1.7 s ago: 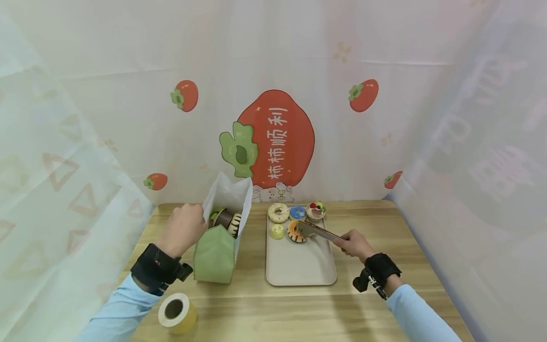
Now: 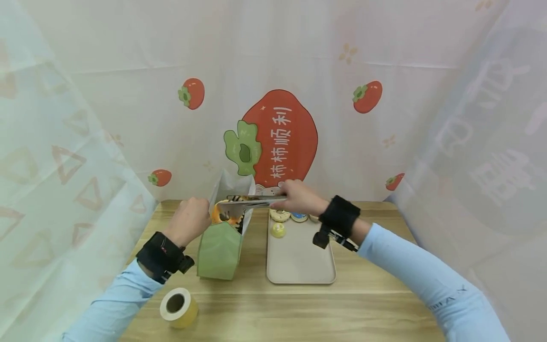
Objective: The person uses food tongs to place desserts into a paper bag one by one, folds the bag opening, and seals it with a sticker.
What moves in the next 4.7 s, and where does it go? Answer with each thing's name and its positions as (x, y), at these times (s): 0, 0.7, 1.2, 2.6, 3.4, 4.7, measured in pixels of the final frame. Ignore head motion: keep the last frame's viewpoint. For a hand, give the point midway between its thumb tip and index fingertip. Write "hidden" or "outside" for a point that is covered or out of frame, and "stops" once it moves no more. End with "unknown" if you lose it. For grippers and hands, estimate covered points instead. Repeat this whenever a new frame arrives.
metal food tongs: (252, 202) (234, 210) (235, 202) (298, 236) (308, 224) (233, 213)
small yellow cake: (279, 230) (279, 230) (279, 230) (279, 229) (282, 214) hidden
right hand: (274, 210) (245, 212) (252, 203) (307, 249) (316, 238) (238, 216)

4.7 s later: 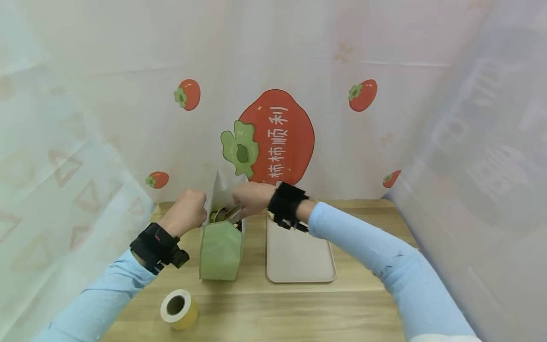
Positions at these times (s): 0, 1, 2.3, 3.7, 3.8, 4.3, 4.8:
metal food tongs: (231, 213) (264, 196) (336, 219) (337, 204) (329, 200) (268, 193) (245, 216)
fruit-topped cake: (315, 210) (315, 210) (316, 210) (303, 187) (293, 183) (228, 191) (216, 222)
right hand: (236, 216) (278, 196) (347, 228) (352, 221) (345, 218) (283, 202) (258, 220)

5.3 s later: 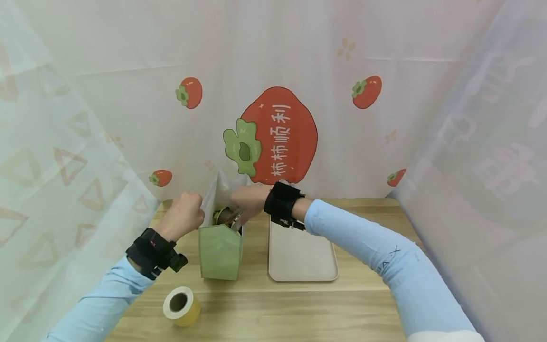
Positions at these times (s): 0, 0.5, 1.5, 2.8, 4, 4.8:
metal food tongs: (233, 217) (244, 203) (320, 211) (317, 195) (233, 203) (241, 190)
blue iced donut: (299, 211) (299, 211) (300, 211) (288, 186) (221, 210) (220, 219)
right hand: (239, 218) (258, 204) (331, 222) (327, 211) (241, 200) (251, 194)

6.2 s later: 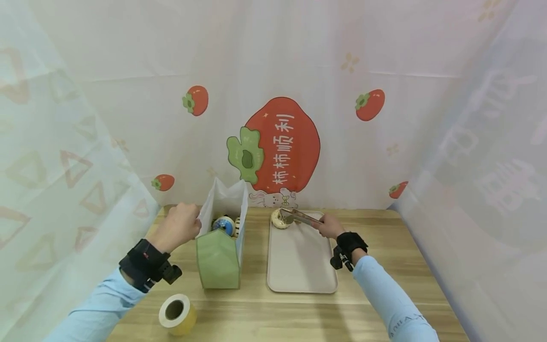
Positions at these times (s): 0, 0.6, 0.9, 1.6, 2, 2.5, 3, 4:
metal food tongs: (303, 218) (305, 220) (307, 217) (277, 188) (248, 202) (227, 214) (234, 203) (315, 210)
cream iced donut: (281, 219) (280, 218) (283, 213) (242, 186) (223, 217) (214, 229) stops
right hand: (312, 230) (311, 229) (317, 228) (303, 208) (273, 209) (244, 208) (248, 202) (327, 228)

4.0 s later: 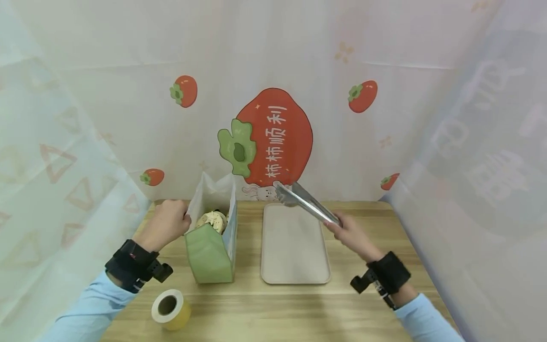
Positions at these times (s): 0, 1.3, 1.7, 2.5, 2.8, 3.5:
metal food tongs: (308, 204) (308, 244) (301, 255) stops
left hand: (177, 220) (181, 221) (181, 225) (192, 229) (195, 234) (179, 231)
right hand: (320, 221) (309, 259) (269, 200) (200, 180) (207, 188) (231, 187)

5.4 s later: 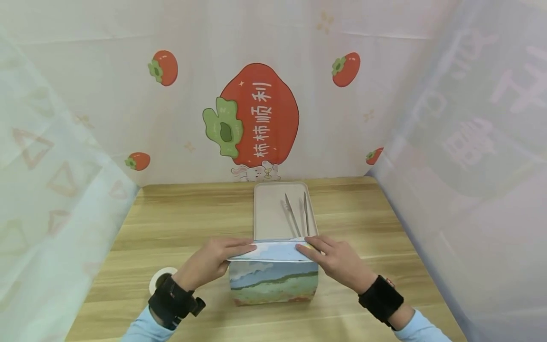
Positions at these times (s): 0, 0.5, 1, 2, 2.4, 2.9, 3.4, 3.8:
landscape-printed paper bag: (273, 273) (275, 272) (280, 267) (288, 260) (286, 259) (280, 259) (287, 257) (287, 257)
left hand: (238, 252) (250, 264) (254, 254) (258, 244) (255, 245) (244, 244) (163, 270) (167, 279)
right hand: (303, 249) (297, 260) (304, 249) (313, 243) (311, 241) (294, 240) (208, 251) (173, 249)

